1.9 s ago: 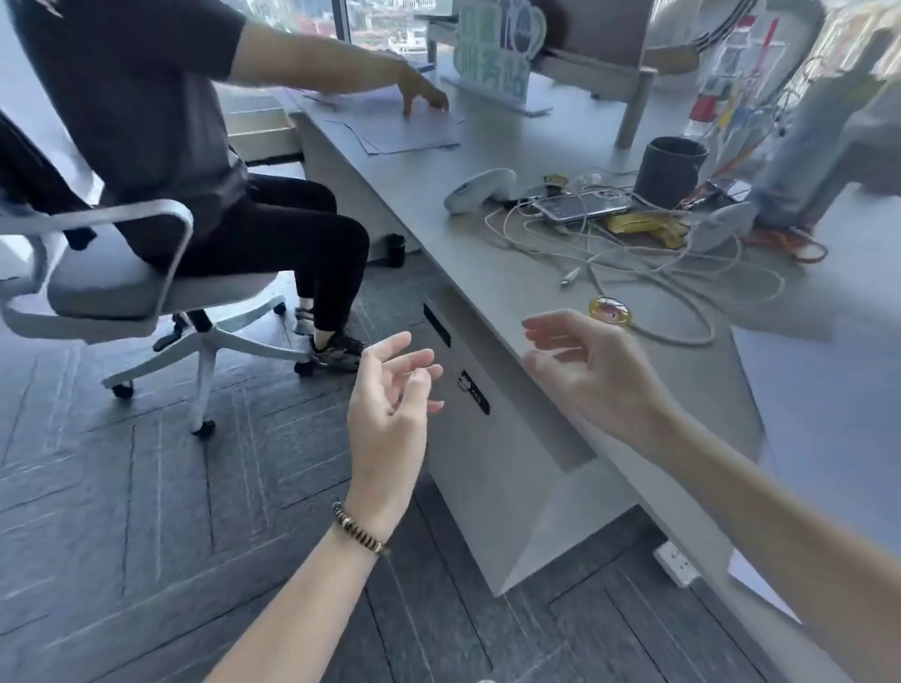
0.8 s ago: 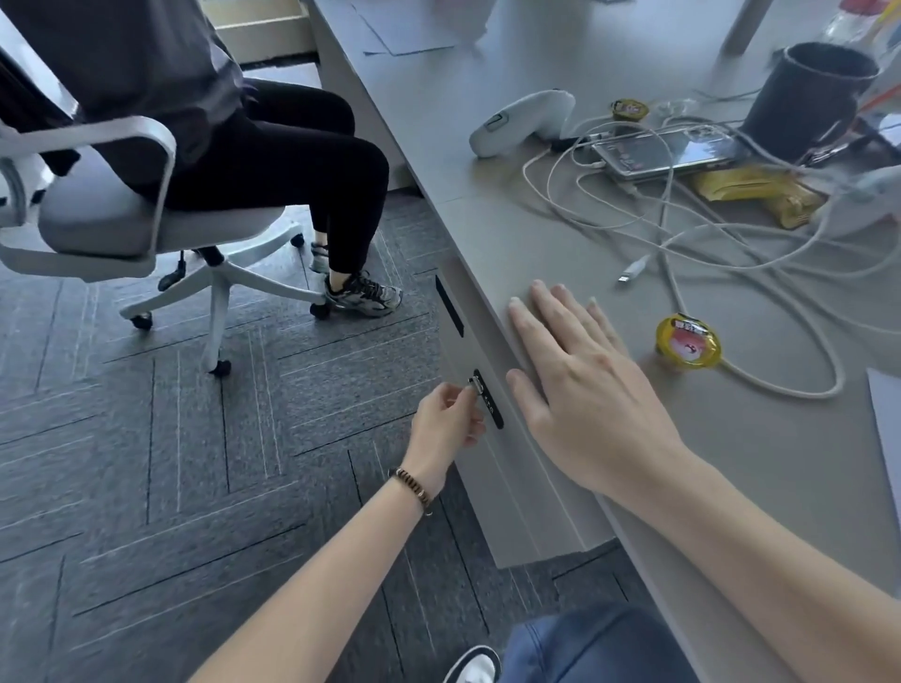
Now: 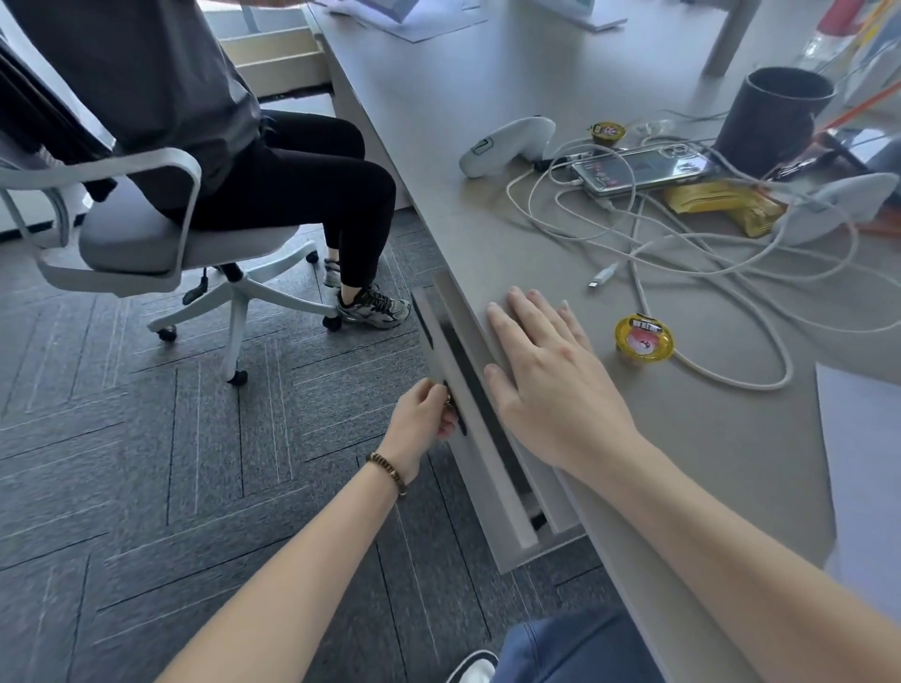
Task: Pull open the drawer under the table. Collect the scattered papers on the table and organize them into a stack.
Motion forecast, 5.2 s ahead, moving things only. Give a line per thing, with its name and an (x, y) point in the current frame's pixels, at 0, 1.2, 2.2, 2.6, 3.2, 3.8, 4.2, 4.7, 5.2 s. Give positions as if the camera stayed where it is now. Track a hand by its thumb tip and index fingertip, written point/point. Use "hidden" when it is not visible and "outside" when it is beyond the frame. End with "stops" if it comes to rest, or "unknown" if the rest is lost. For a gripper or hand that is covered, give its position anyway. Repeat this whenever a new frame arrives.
white desk drawer: (479, 420) (394, 495) (362, 512) (360, 531) outside outside outside hidden hidden
left hand: (442, 391)/(453, 400) (270, 453)/(285, 472) (217, 480)/(225, 500) (206, 487)/(217, 495) (178, 448)/(184, 457) (387, 325)/(403, 334) outside unknown
right hand: (489, 357)/(491, 292) (497, 357)/(496, 297) (496, 356)/(495, 296) (498, 357)/(495, 299) (493, 367)/(493, 307) (668, 404)/(673, 321) outside unknown

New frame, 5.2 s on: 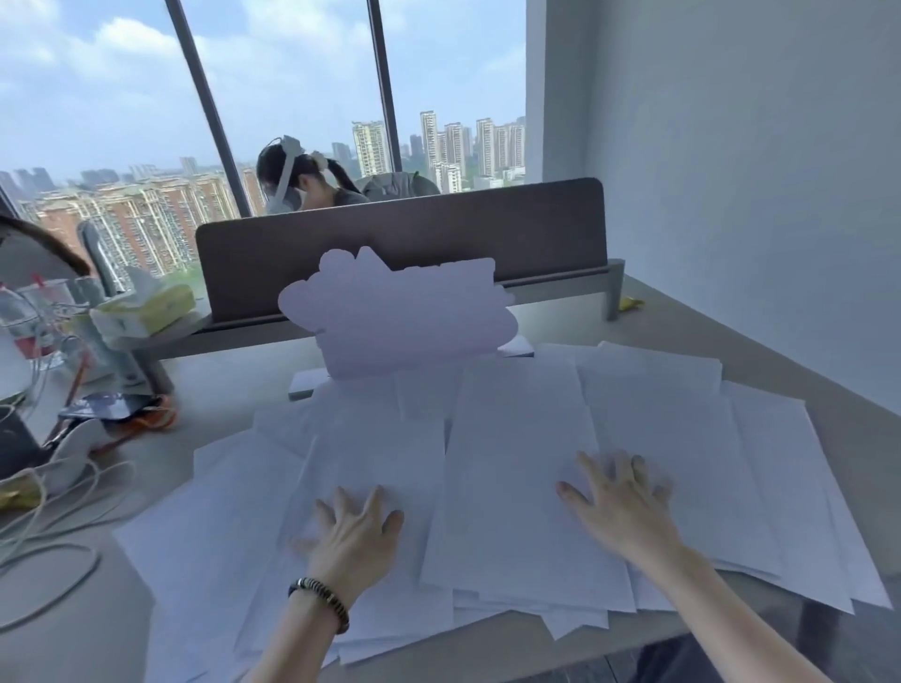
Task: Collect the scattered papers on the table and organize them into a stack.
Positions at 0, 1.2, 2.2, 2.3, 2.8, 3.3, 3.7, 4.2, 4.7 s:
stack of white paper sheets: (518, 479) (517, 494) (514, 486) (512, 488) (537, 489) (550, 492) (555, 497) (531, 502) (549, 502)
left hand: (394, 507)/(380, 485) (386, 493)/(386, 485) (429, 437)/(407, 442) (439, 434)/(429, 439) (469, 443)/(473, 443) (474, 442)/(469, 435) (466, 426)/(452, 445) (430, 437)/(432, 439) (477, 431)/(466, 439)
right hand: (563, 479)/(582, 447) (551, 472)/(573, 441) (553, 440)/(577, 417) (548, 438)/(568, 416) (569, 439)/(595, 421) (594, 441)/(613, 412) (608, 420)/(608, 433) (606, 431)/(616, 445) (578, 447)/(587, 445)

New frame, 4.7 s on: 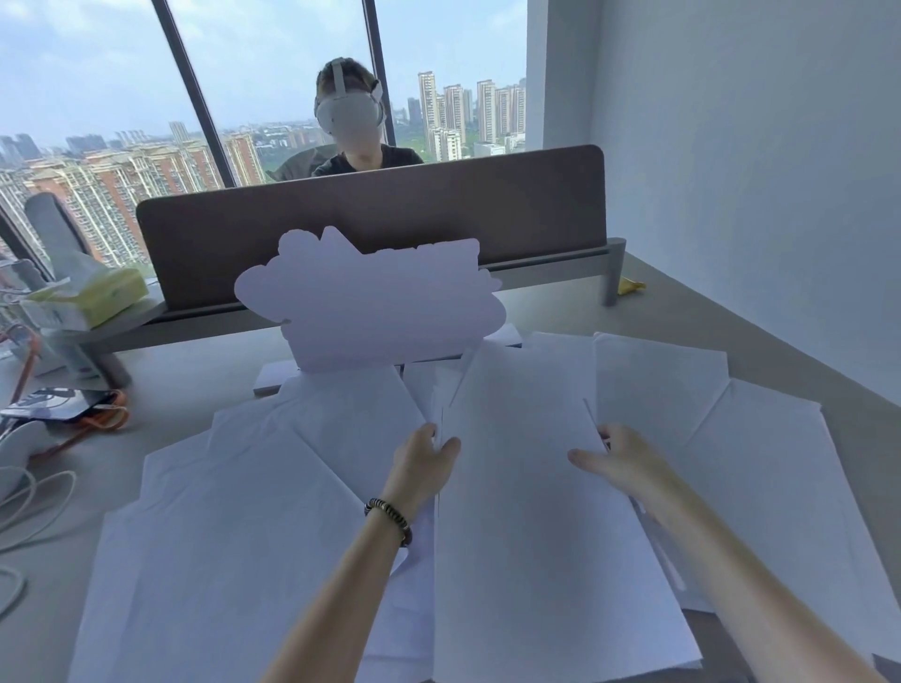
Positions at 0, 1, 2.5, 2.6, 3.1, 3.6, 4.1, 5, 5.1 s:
stack of white paper sheets: (535, 507) (540, 433) (513, 357) (514, 377) (504, 368) (497, 385) (467, 452) (482, 474) (483, 473)
left hand: (452, 440)/(440, 449) (462, 409)/(469, 408) (442, 368)/(440, 350) (456, 401)/(458, 384) (436, 363)/(434, 344) (459, 405)/(461, 397) (419, 438)/(426, 438) (428, 446)/(437, 452) (429, 445)/(439, 451)
right hand: (566, 457)/(577, 454) (600, 384)/(584, 374) (615, 304)/(603, 266) (588, 352)/(580, 328) (589, 320)/(594, 281) (562, 383)/(562, 360) (579, 414)/(602, 413) (599, 436)/(644, 416) (595, 440)/(639, 420)

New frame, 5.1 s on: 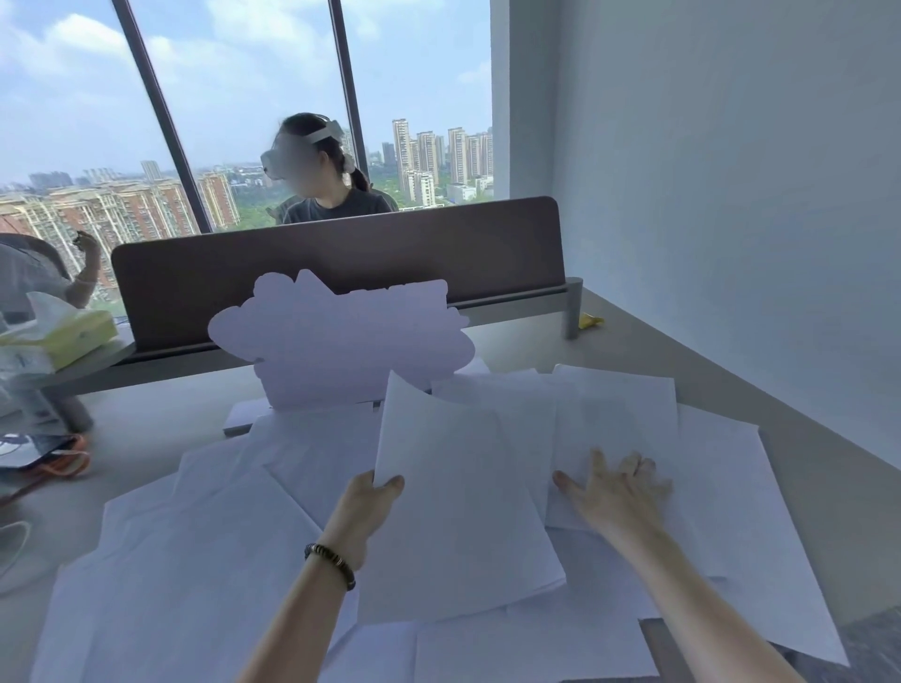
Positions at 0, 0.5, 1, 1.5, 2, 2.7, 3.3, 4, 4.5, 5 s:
stack of white paper sheets: (453, 504) (452, 499) (446, 506) (464, 508) (462, 509) (485, 500) (479, 459) (488, 432) (491, 461) (487, 440)
left hand: (400, 479)/(410, 484) (396, 488)/(406, 493) (385, 491)/(392, 498) (407, 497)/(410, 503) (405, 486)/(410, 488) (424, 486)/(431, 488) (384, 434)/(344, 433) (391, 436)/(388, 409) (393, 430)/(380, 418) (410, 448)/(406, 420)
right hand: (558, 468)/(599, 447) (541, 468)/(576, 447) (554, 475)/(565, 467) (561, 472)/(562, 448) (563, 467)/(575, 477) (513, 471)/(544, 451) (533, 448)/(547, 397) (553, 438)/(558, 395) (543, 446)/(548, 403) (553, 439)/(557, 394)

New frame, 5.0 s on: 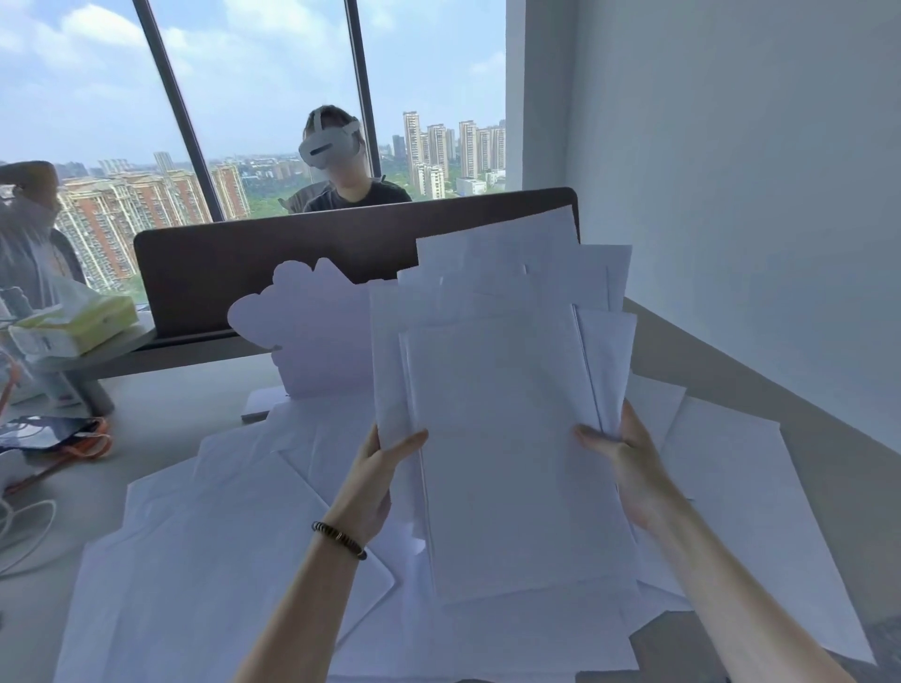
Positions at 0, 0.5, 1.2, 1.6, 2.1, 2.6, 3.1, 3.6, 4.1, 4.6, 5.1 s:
stack of white paper sheets: (507, 430) (501, 413) (480, 308) (469, 287) (474, 237) (460, 341) (476, 391) (469, 403) (462, 401) (430, 497) (446, 488)
bunch of creased white paper sheets: hidden hidden hidden hidden hidden hidden (624, 423) (624, 423) (624, 423) (624, 423) (563, 488)
left hand: (430, 436)/(426, 408) (428, 429)/(427, 409) (419, 368)/(423, 351) (402, 350)/(404, 333) (393, 309)/(394, 293) (403, 401)/(408, 378) (419, 466)/(430, 423) (426, 414)/(426, 401) (420, 418)/(424, 431) (386, 479)/(391, 491) (403, 473)/(408, 484)
right hand: (573, 430)/(578, 385) (570, 418)/(573, 375) (559, 353)/(565, 316) (549, 339)/(552, 308) (551, 302)/(553, 279) (523, 376)/(528, 356) (535, 381)/(540, 352) (519, 382)/(525, 362) (504, 398)/(498, 407) (538, 479)/(566, 456) (558, 458)/(582, 482)

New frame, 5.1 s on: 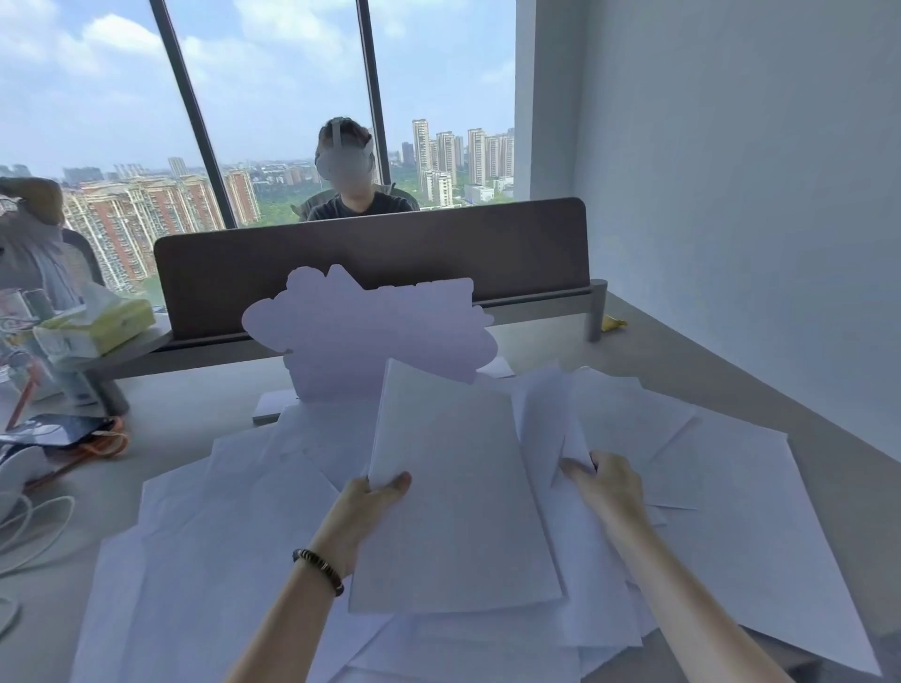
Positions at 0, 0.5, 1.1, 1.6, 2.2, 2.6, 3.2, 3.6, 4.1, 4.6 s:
stack of white paper sheets: (453, 493) (469, 521) (462, 507) (470, 513) (448, 490) (454, 506) (462, 509) (464, 508) (448, 509) (415, 515)
bunch of creased white paper sheets: (570, 493) (580, 503) (588, 477) (586, 474) (578, 470) (578, 476) (590, 470) (593, 461) (593, 434) (509, 517)
left hand: (411, 476)/(416, 488) (430, 489)/(431, 499) (424, 480)/(426, 491) (431, 482)/(430, 493) (410, 464)/(415, 471) (407, 487)/(411, 493) (415, 483)/(420, 490) (416, 482)/(422, 490) (414, 480)/(421, 490) (415, 460)/(414, 476)
right hand: (564, 465)/(588, 489) (558, 469)/(573, 467) (602, 433)/(594, 468) (594, 440)/(608, 465) (598, 440)/(624, 438) (605, 449)/(618, 453) (619, 445)/(641, 452) (608, 436)/(618, 443) (585, 335)/(569, 330) (551, 470)/(552, 472)

